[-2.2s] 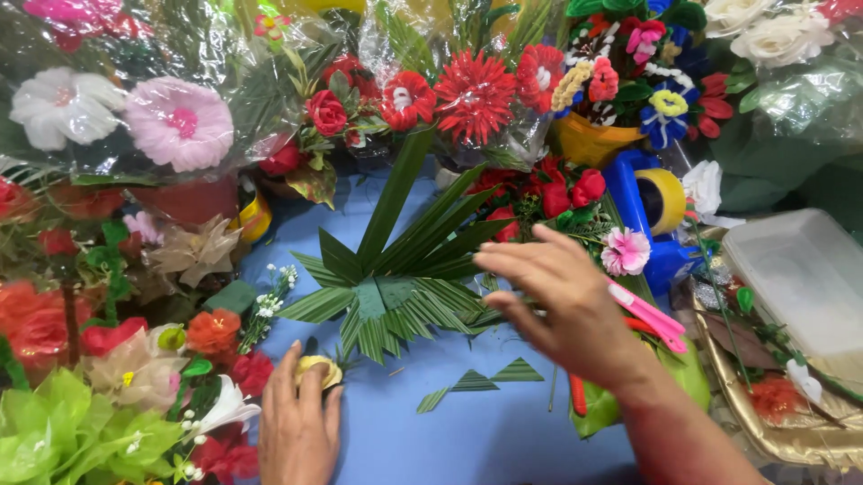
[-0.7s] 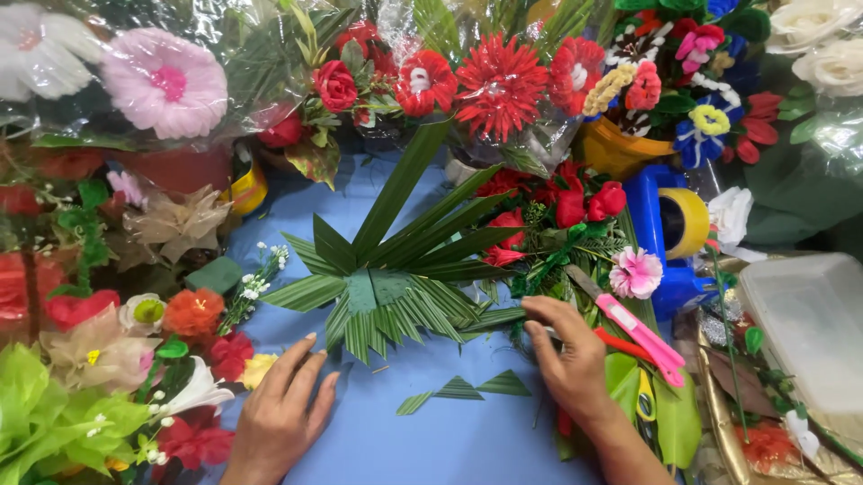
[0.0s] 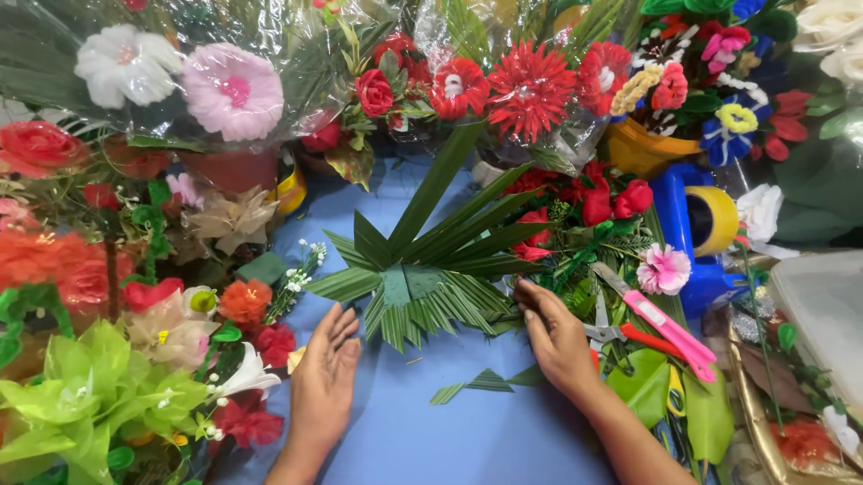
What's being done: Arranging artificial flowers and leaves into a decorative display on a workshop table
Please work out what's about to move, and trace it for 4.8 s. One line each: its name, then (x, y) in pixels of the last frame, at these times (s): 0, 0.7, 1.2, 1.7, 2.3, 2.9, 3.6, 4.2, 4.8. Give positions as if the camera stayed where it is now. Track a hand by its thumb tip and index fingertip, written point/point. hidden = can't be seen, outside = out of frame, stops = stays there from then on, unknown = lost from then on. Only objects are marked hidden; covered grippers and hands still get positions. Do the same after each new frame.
palm leaf arrangement in green foam: (409, 283) (393, 314) (390, 314) (394, 315) (396, 296) stops
small red lily on wire stem: (531, 252) (531, 252) (531, 252) (531, 252) (531, 252) (531, 252) (531, 252) (531, 252) (552, 260)
left hand: (352, 343)/(337, 307) (363, 379)/(352, 342) (361, 378)/(346, 341) (366, 384)/(351, 345) (370, 384)/(357, 357) (404, 397)/(381, 382) (409, 396)/(394, 358) stops
right hand: (528, 311)/(518, 284) (502, 330)/(492, 303) (521, 311)/(509, 292) (593, 282)/(589, 258) (594, 220)/(609, 200) (590, 230)/(612, 222) (555, 256)/(566, 265) (560, 258)/(569, 263) (587, 240)/(590, 241)

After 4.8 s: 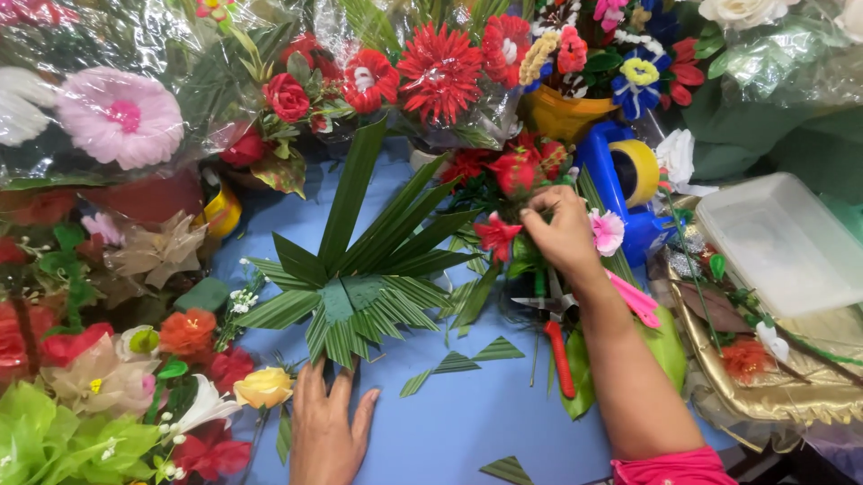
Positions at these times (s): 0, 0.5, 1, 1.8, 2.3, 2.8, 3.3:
small red lily on wire stem: (496, 236) (478, 241) stops
left hand: (374, 391)/(352, 362) (369, 384)/(355, 368) (483, 422)/(478, 401) (476, 364)/(474, 357) (472, 368)/(473, 361) stops
right hand: (527, 211)/(529, 211) (553, 222)/(553, 213) (574, 253)/(581, 245) (562, 247)/(566, 208) (559, 239)/(594, 198) (568, 240)/(593, 204) (552, 248)/(570, 211)

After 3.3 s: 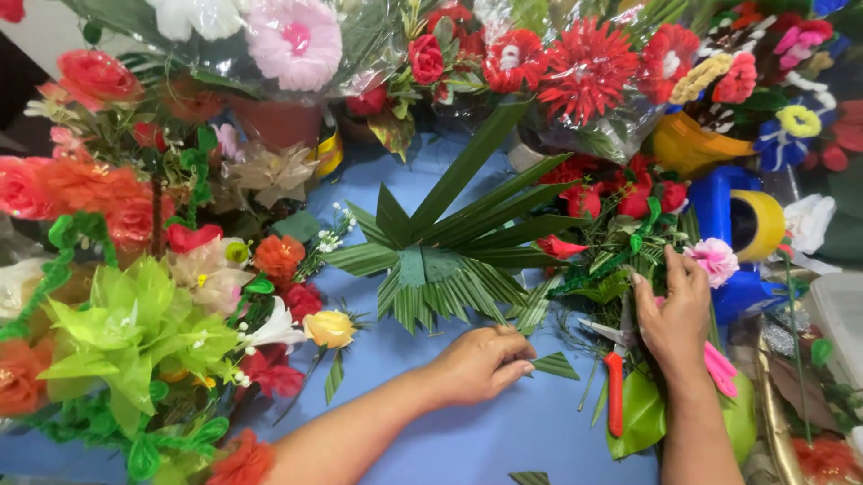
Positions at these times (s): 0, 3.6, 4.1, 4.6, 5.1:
lime green and beige fabric flower bunch: (159, 317) (137, 277) (19, 289) (84, 276) (152, 267)
left hand: (529, 369)/(530, 361) (235, 307)/(147, 220) (53, 270)/(58, 328) (119, 282)/(86, 249) (222, 319)/(214, 240)
right hand: (638, 278)/(669, 246) (532, 334)/(530, 296) stops

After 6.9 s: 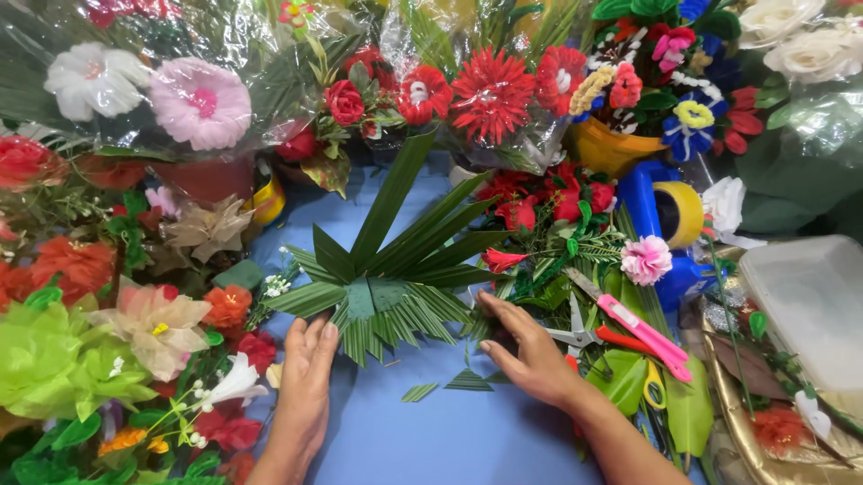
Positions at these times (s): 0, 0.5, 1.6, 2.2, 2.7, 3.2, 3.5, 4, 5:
pink carnation stem: (646, 260) (646, 260) (646, 260) (646, 260) (646, 260) (662, 270) (728, 277) (685, 299) (685, 299)
red roses with fuzzy green stems: (584, 201) (584, 201) (584, 201) (584, 201) (584, 201) (584, 201) (584, 201) (584, 201) (709, 158)
left hand: (327, 330)/(301, 318) (334, 335)/(317, 317) (335, 371)/(311, 338) (342, 373)/(327, 336) (345, 373)/(342, 340) stops
right hand: (483, 345)/(481, 295) (480, 349)/(476, 300) (528, 306)/(517, 294) (567, 281)/(562, 266) (575, 267)/(593, 236) (600, 274)/(603, 257) (674, 264)/(660, 255) (582, 222)/(595, 208) (683, 187)/(712, 169)

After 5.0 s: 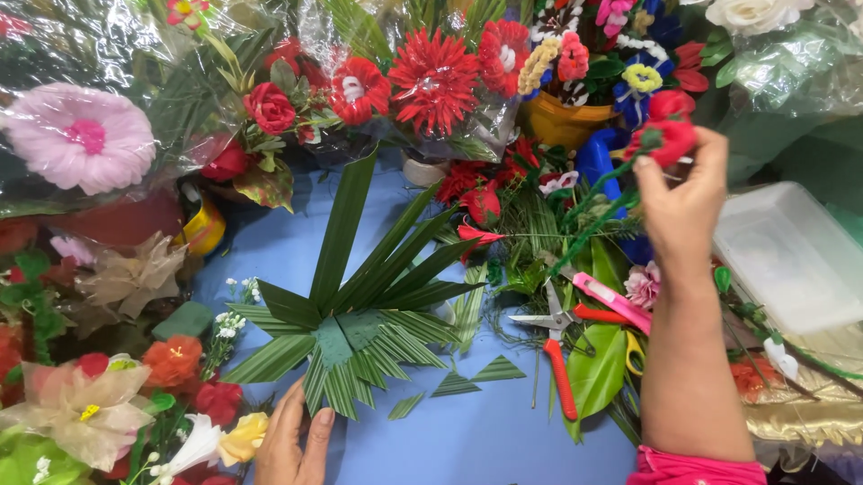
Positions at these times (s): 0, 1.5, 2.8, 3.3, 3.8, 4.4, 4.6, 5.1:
red roses with fuzzy green stems: (666, 131) (583, 160) (601, 160) (603, 167) (603, 159) (603, 151) (606, 154) (597, 136)
spiky red flower stem: (462, 179) (539, 152) (523, 153) stops
right hand: (643, 162)/(669, 141) (555, 185)/(561, 183) (554, 189)/(564, 190) (568, 193)/(570, 195) (576, 185)/(568, 166) (554, 211)/(555, 201) (565, 211)/(551, 188) (611, 172)/(598, 127)

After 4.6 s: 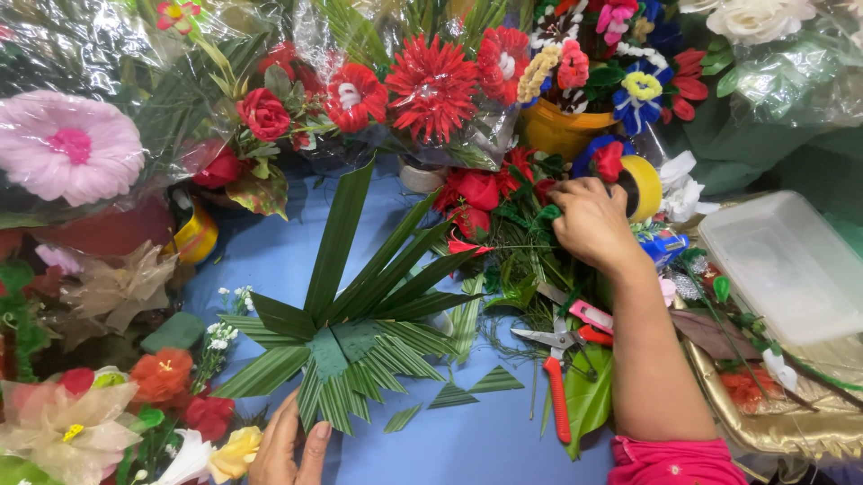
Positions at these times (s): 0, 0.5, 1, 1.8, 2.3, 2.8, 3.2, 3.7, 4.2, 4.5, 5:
red roses with fuzzy green stems: (605, 162) (599, 146) (571, 175) stops
small red lily on wire stem: (467, 247) (467, 247) (467, 247) (467, 247) (467, 247) (467, 247) (467, 247) (479, 225) (523, 163) (517, 169) (517, 169)
left hand: (322, 423)/(308, 386) (321, 422)/(309, 388) (321, 422)/(308, 387) (319, 422)/(313, 400) (320, 421)/(318, 423) (315, 421)/(311, 436) (314, 421)/(311, 425) (312, 423)/(310, 428) (314, 421)/(308, 429) (311, 422)/(307, 425) (306, 422)/(310, 415)
right hand: (565, 219)/(550, 195) (612, 183)/(599, 137) (609, 183)/(591, 159) (549, 220)/(570, 216) (532, 230)/(550, 216) (513, 229)/(521, 214) (529, 210)/(529, 210) (528, 240)/(526, 243) (554, 211)/(560, 202) (541, 213)/(551, 208) (500, 253)/(510, 254)

